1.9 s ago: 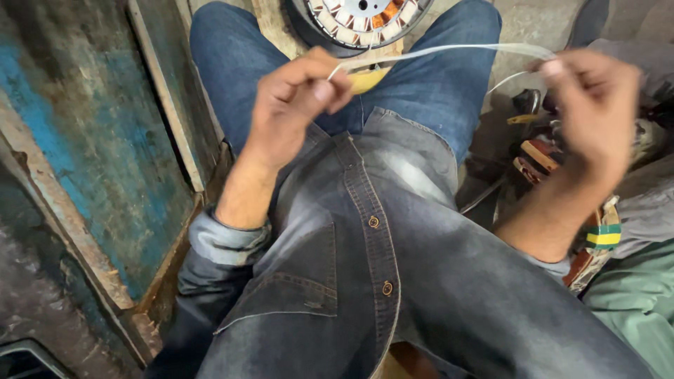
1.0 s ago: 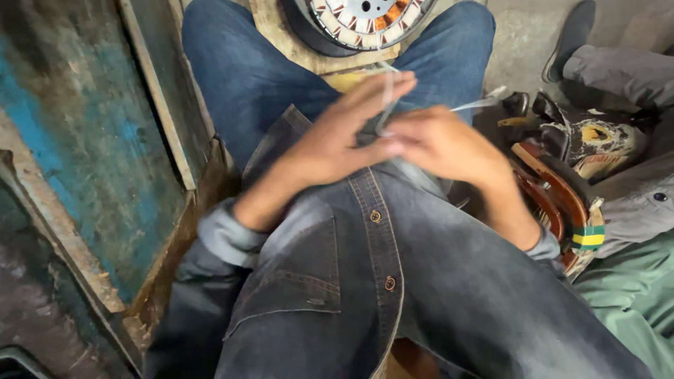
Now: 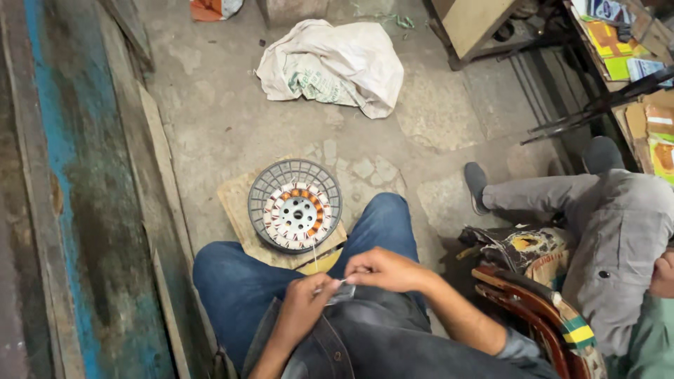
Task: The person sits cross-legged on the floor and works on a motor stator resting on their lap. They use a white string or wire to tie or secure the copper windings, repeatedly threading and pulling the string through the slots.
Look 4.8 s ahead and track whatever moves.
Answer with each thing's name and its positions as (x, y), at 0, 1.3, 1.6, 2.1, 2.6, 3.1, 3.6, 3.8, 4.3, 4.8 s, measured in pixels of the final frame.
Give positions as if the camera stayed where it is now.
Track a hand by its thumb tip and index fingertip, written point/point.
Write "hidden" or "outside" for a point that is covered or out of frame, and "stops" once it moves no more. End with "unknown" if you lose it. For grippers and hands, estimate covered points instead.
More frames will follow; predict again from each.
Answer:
white string: (340, 285) (344, 247) (339, 245) (336, 248) (337, 240) (334, 250) (338, 245) (338, 246) (337, 251) (313, 246)
left hand: (337, 280)/(332, 282) (320, 257)/(321, 251) (316, 247)/(316, 244) (330, 252)/(326, 267) (322, 244)/(324, 261) (317, 246)/(314, 262) (326, 246)/(322, 261) (325, 247)/(322, 261) (322, 252)/(316, 265) (316, 264)/(313, 267)
right hand: (354, 282)/(352, 281) (338, 246)/(337, 241) (345, 223)/(350, 218) (348, 222)/(356, 215) (336, 220)/(341, 210) (326, 234)/(325, 228) (345, 209)/(345, 208) (344, 216)/(344, 210) (336, 231)/(332, 227) (341, 205)/(338, 200)

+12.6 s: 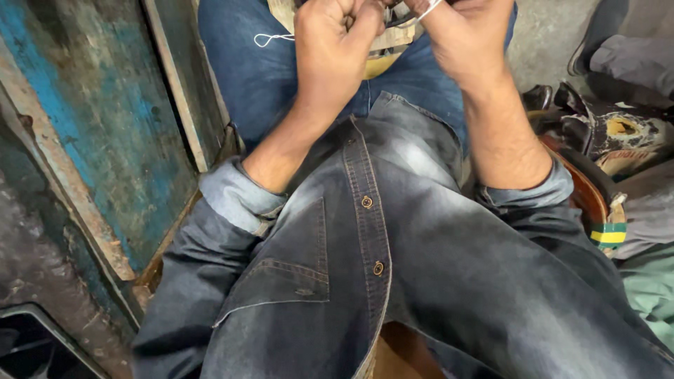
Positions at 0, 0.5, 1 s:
left hand: outside/(373, 29) (287, 42)/(294, 66) (275, 51)/(279, 72)

